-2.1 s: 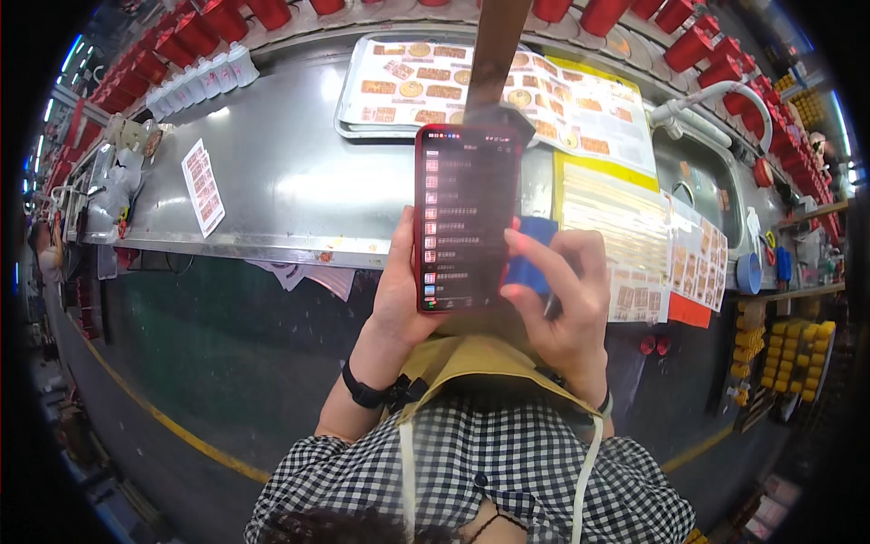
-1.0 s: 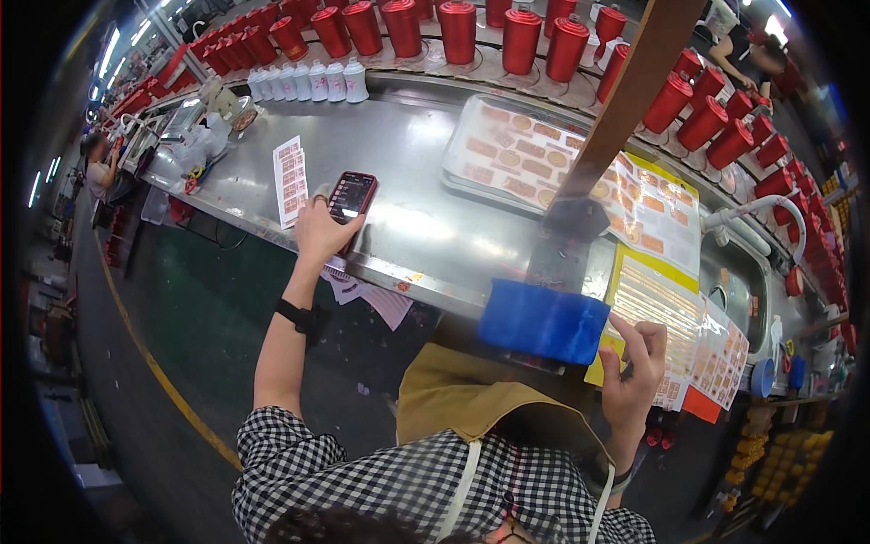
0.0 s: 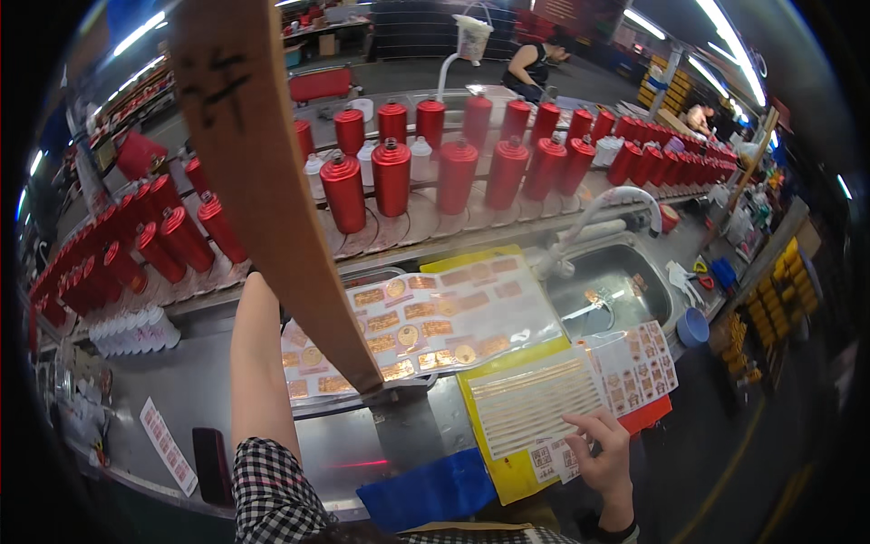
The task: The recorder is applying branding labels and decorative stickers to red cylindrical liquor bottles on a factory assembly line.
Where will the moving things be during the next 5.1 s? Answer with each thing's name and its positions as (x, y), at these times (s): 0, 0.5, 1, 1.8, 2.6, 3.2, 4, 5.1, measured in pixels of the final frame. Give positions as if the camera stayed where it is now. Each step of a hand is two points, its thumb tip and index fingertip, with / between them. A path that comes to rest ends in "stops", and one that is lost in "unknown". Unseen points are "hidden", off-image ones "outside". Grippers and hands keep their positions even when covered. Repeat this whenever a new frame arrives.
red liquor bottle: (219, 286) (258, 383) (428, 499) (418, 461) stops
gold character brand decal: hidden hidden hidden hidden hidden (616, 312) (566, 300) (415, 436)
dark green squeegee card: hidden (521, 473) (516, 464) (509, 451) hidden hidden hidden (447, 408)
left hand: (296, 195)/(264, 180) (193, 367)/(223, 333) (390, 437)/(417, 436) (442, 463)/(384, 422) (423, 468)/(367, 430) (413, 469)/(366, 434) (435, 468)/(377, 427) (428, 451)/(392, 415)
right hand: (564, 437)/(568, 417) (481, 476)/(476, 451) outside/(449, 461) (480, 477)/(468, 440) (610, 306)/(612, 300) (620, 320)/(621, 315) (573, 314)/(571, 307) (413, 423)/(412, 412)

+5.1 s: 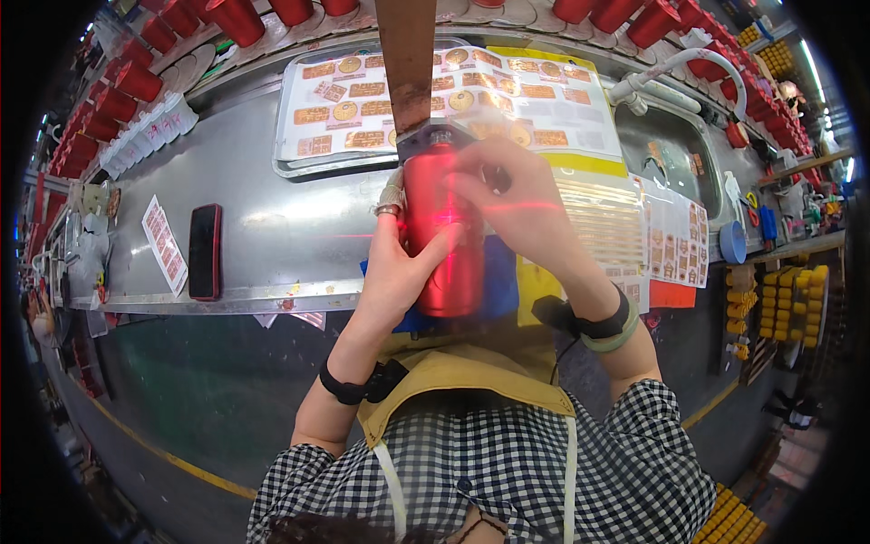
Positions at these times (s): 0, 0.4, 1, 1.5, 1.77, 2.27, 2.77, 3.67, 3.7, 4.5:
dark green squeegee card: (496, 177) (502, 170) (496, 168) (496, 166) (495, 164) (507, 169) (511, 232) (520, 241) (520, 240) (513, 224)
left hand: (458, 229)/(424, 181) (465, 228)/(430, 180) (466, 231)/(425, 175) (462, 232)/(426, 178) (460, 230)/(426, 176) (454, 230)/(425, 176) (447, 229)/(414, 182) (426, 226)/(414, 189) (425, 226)/(414, 189) (441, 228)/(416, 186)
right hand: (451, 185)/(453, 174) (461, 167)/(457, 153) (456, 170)/(465, 150) (451, 164)/(461, 153) (452, 160)/(460, 152) (466, 167)/(469, 152) (466, 224)/(486, 173) (479, 234)/(485, 193) (478, 234)/(484, 193) (470, 212)/(478, 184)

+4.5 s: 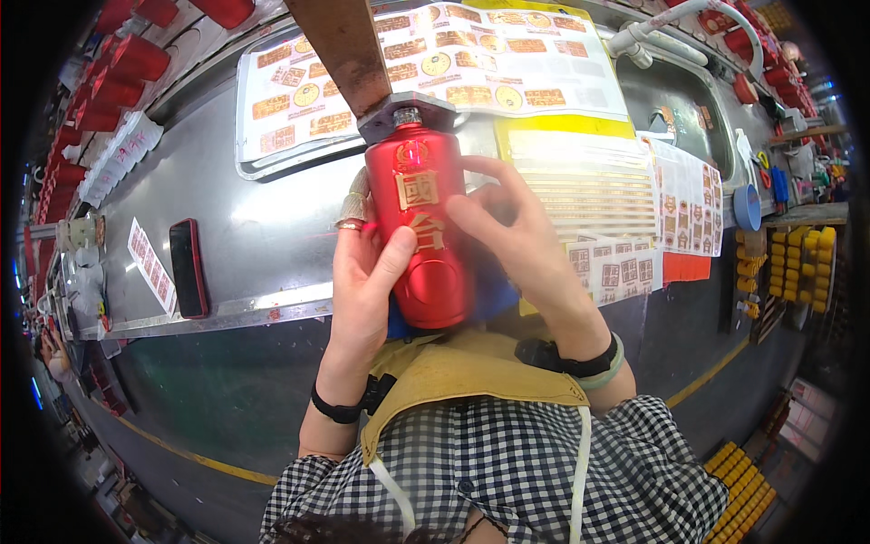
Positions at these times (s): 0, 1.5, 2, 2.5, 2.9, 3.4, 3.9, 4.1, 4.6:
gold character brand decal: (419, 200) (409, 201) (394, 207) (402, 204) (415, 201) (434, 195) (431, 188) (418, 194) (425, 197)
dark green squeegee card: (499, 211) (494, 207) (501, 211) (499, 200) (505, 200) (537, 152) (417, 249) (381, 119) outside
left hand: (410, 229)/(382, 177) (389, 218)/(371, 178) (369, 223)/(382, 189) (385, 221)/(385, 181) (389, 218)/(390, 180) (375, 211)/(387, 171) (399, 258)/(381, 177) (359, 228)/(372, 176) (427, 251)/(390, 200)
right hand: (444, 205)/(456, 164) (442, 198)/(453, 167) (461, 193)/(457, 168) (445, 191)/(462, 166) (453, 194)/(466, 166) (542, 151)/(521, 113) (454, 247)/(420, 229) (436, 108)/(419, 95) outside

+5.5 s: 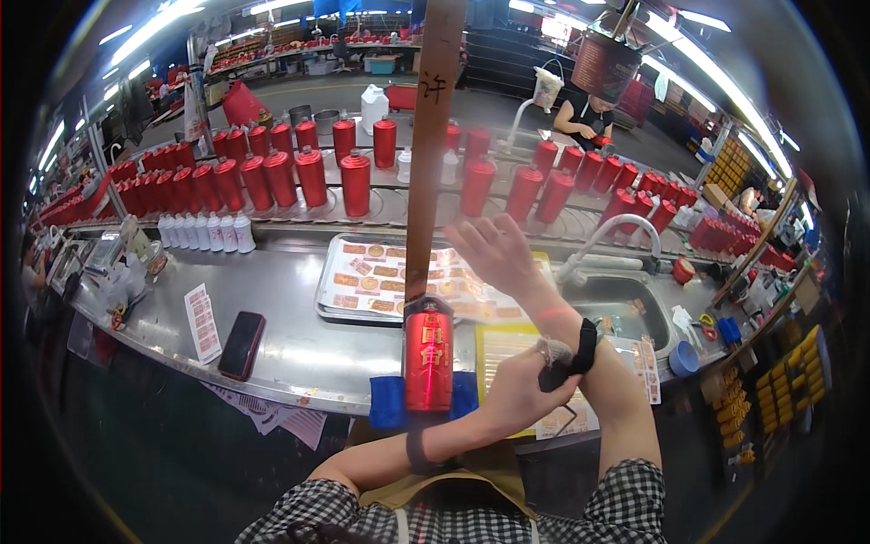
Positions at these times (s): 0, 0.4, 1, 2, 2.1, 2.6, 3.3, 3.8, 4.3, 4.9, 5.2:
dark green squeegee card: (535, 206) (550, 188) (321, 293) (426, 299) (428, 298) (452, 339) (430, 359) (522, 361) (585, 330) hidden hidden
thin gold strip decal: hidden hidden hidden hidden hidden hidden hidden hidden hidden (547, 342) (496, 332)
left hand: (578, 379)/(568, 361) (551, 385)/(559, 377) (391, 333)/(407, 319) (404, 367)/(400, 340) (405, 363)/(400, 336) (423, 331)/(431, 318) (372, 327)/(400, 323) (448, 364)/(422, 326) (454, 367)/(423, 326) (424, 367)/(393, 327) (437, 405)/(397, 348)
right hand: (469, 237)/(458, 226) (561, 174)/(552, 170) (359, 249)/(335, 235) (442, 300)/(438, 287) (449, 293)/(447, 287) (457, 344)/(451, 327) (448, 371)/(437, 363) (496, 362)/(510, 352) (563, 326)/(576, 333) (571, 344)/(573, 344) (503, 341)/(510, 333)

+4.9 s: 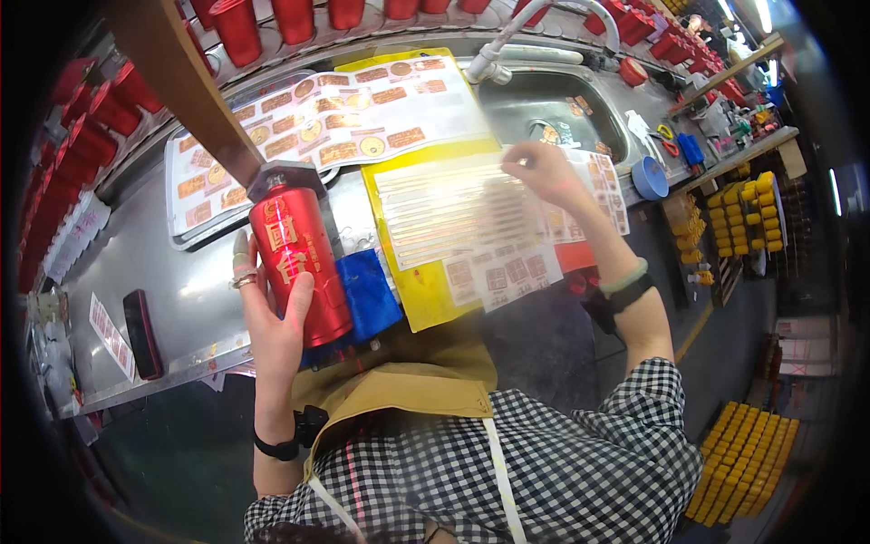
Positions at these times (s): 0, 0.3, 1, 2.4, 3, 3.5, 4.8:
red liquor bottle: (300, 267) (304, 263) (314, 252) (317, 256) (329, 242) (314, 238) (307, 255)
gold character brand decal: (284, 243) (288, 243) (322, 213) hidden hidden hidden hidden
dark green squeegee card: hidden hidden (448, 175) (384, 325) (420, 296) (404, 284) (395, 312)
thin gold strip decal: (469, 167) (396, 167) (402, 163) (331, 337) (372, 310) (354, 301) (341, 327)
left hand: (301, 273)/(245, 233) (337, 320)/(259, 262) (327, 320)/(275, 274) (309, 336)/(278, 288) (336, 337)/(343, 326) (328, 324)/(335, 314) (319, 334)/(322, 330)
right hand: (503, 168)/(506, 165) (407, 179)/(415, 164) (420, 175)/(423, 172) (344, 329)/(361, 324) (384, 301)/(397, 307) (363, 293)/(379, 296) (354, 319)/(370, 313)

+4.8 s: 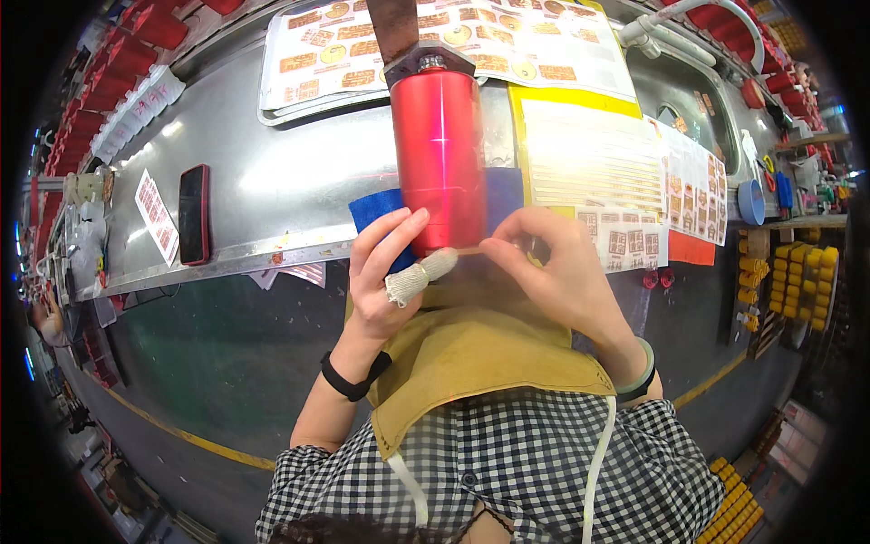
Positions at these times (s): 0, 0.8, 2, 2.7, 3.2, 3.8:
gold character brand decal: hidden (460, 125) (443, 126) (416, 128) (402, 142) (401, 142)
left hand: (430, 251)/(442, 248) (435, 247)/(442, 247) (424, 249)/(436, 247) (427, 251)/(440, 247) (431, 248)/(424, 229) (428, 252)/(424, 237)

